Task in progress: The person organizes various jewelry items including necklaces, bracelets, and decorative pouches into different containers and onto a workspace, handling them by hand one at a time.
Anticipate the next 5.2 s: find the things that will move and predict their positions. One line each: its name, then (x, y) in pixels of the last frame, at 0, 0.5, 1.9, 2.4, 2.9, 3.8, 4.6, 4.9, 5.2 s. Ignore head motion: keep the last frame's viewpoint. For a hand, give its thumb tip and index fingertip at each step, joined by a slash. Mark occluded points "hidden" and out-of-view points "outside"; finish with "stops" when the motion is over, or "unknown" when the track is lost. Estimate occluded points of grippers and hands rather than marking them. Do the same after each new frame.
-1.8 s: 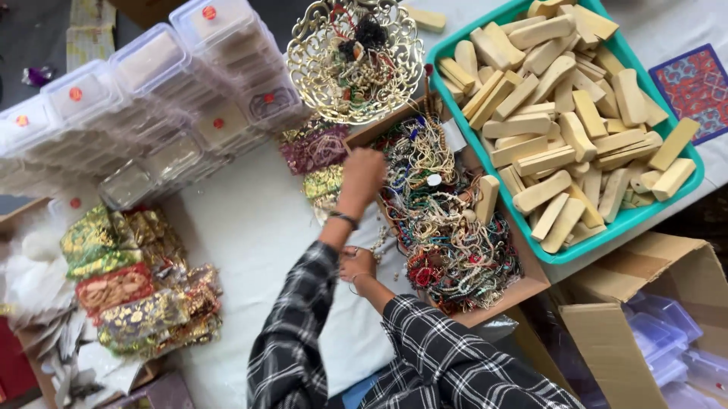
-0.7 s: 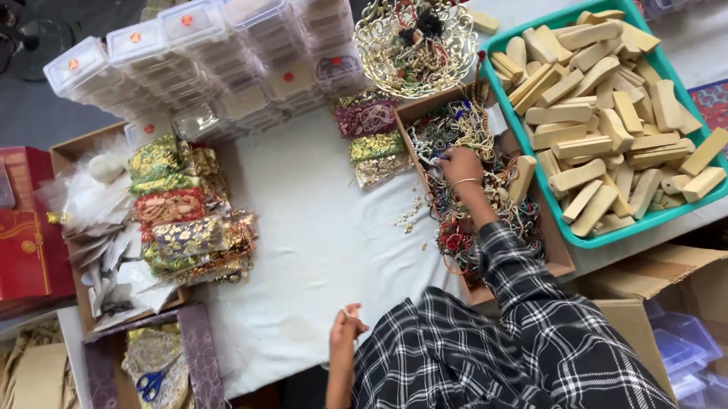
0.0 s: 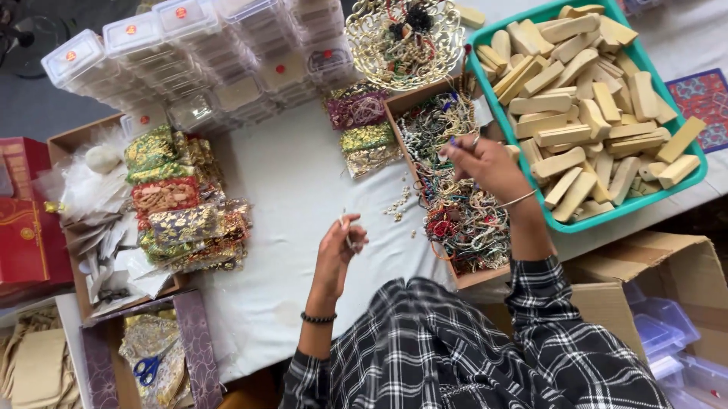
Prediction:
blue bead necklace: (454, 142) (362, 193) (357, 207) stops
long thin cream bead necklace: (346, 231) (284, 199) (279, 211) stops
peach bead strand: hidden hidden hidden (300, 316) (294, 308) (282, 299) (278, 291) stops
white pearl strand: hidden hidden (472, 234) (503, 222) (546, 196) (392, 276) (367, 260) stops
brown and beige bead strand: hidden hidden hidden hidden hidden hidden (466, 160) (513, 158) (471, 206)
left hand: (342, 223)/(357, 218) (288, 198)/(292, 197) (360, 230)/(367, 221) (282, 296)/(286, 286) (278, 292)/(284, 284) (307, 287)/(305, 276) (343, 255)/(349, 250) (367, 267)/(370, 263) (395, 233)/(412, 233)
right hand: (450, 152)/(443, 154) (356, 199)/(359, 195) (460, 233)/(473, 240) (520, 223)/(523, 221) (567, 187)/(566, 187) (379, 290)/(378, 281) (473, 167)/(474, 170) (537, 143)/(521, 151) (484, 210)/(469, 219)

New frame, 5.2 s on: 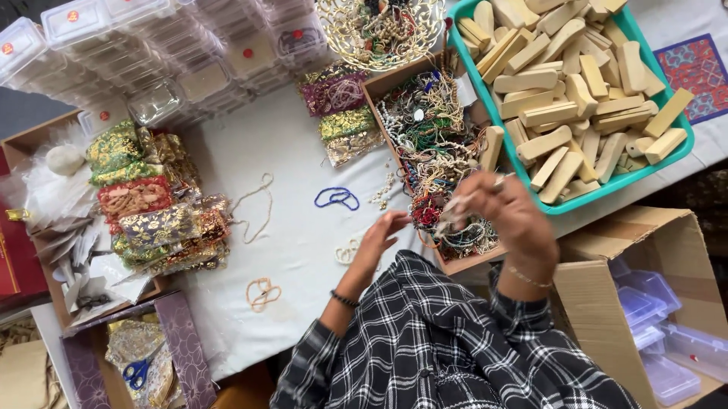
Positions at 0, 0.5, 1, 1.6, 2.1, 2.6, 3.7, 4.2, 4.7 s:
brown and beige bead strand: (453, 214) (375, 208) (290, 198) (245, 150) stops
cream wooden bead strand: hidden hidden (459, 199) (461, 159) (418, 210) (317, 172) (286, 140) stops
black bead necklace: hidden hidden hidden hidden hidden (428, 195) (424, 217) (334, 223) (286, 170)
red tasseled bead strand: (425, 212) (425, 212) (425, 212) (425, 212) (425, 212) (425, 212) (425, 212) (446, 205) (465, 197)
left hand: (387, 218)/(404, 216) (372, 194)/(391, 182) (285, 189)/(284, 191) (331, 211)/(337, 206) (407, 200)/(436, 202) (305, 165)/(312, 156) (404, 227)/(430, 233) (326, 216)/(331, 211) (291, 212)/(295, 208)
right hand: (475, 197)/(461, 206) (395, 240)/(393, 232) (444, 214)/(446, 206) (478, 171)/(481, 167) (434, 218)/(425, 211) (424, 221)/(420, 205) (428, 249)/(428, 245) (421, 243)/(421, 230) (468, 202)/(476, 193)

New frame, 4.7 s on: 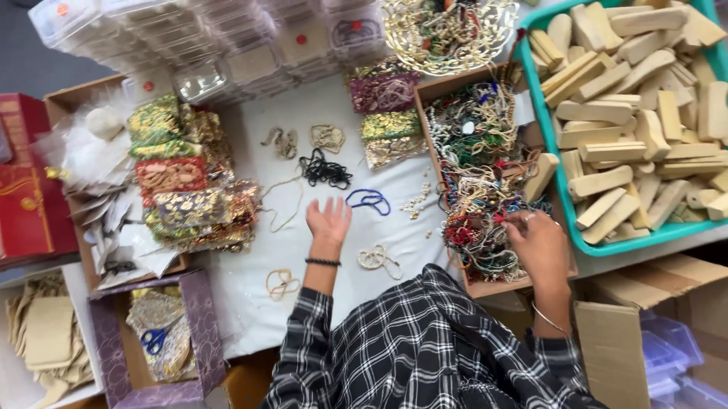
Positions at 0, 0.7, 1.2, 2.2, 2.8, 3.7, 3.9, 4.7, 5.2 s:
red tasseled bead strand: (498, 219) (551, 208) (564, 254) hidden hidden hidden hidden hidden hidden
dark grey bead necklace: hidden hidden hidden (475, 247) (552, 271) (509, 336) (512, 369) (340, 240) (269, 236)
left hand: (315, 201)/(318, 197) (319, 234)/(328, 226) (408, 240)/(422, 241) (457, 220)/(457, 217) (498, 211)/(495, 212) (488, 232)/(515, 214) (490, 237)/(509, 216) (369, 171)/(386, 172) (269, 218)/(276, 215)
right hand: (500, 224)/(509, 216) (582, 216)/(587, 211) (621, 256)/(628, 247) (469, 231)/(479, 224) (607, 229)/(620, 216) (659, 167)/(687, 158) (636, 158)/(655, 145) (455, 183)/(462, 172) (467, 213)/(472, 209)

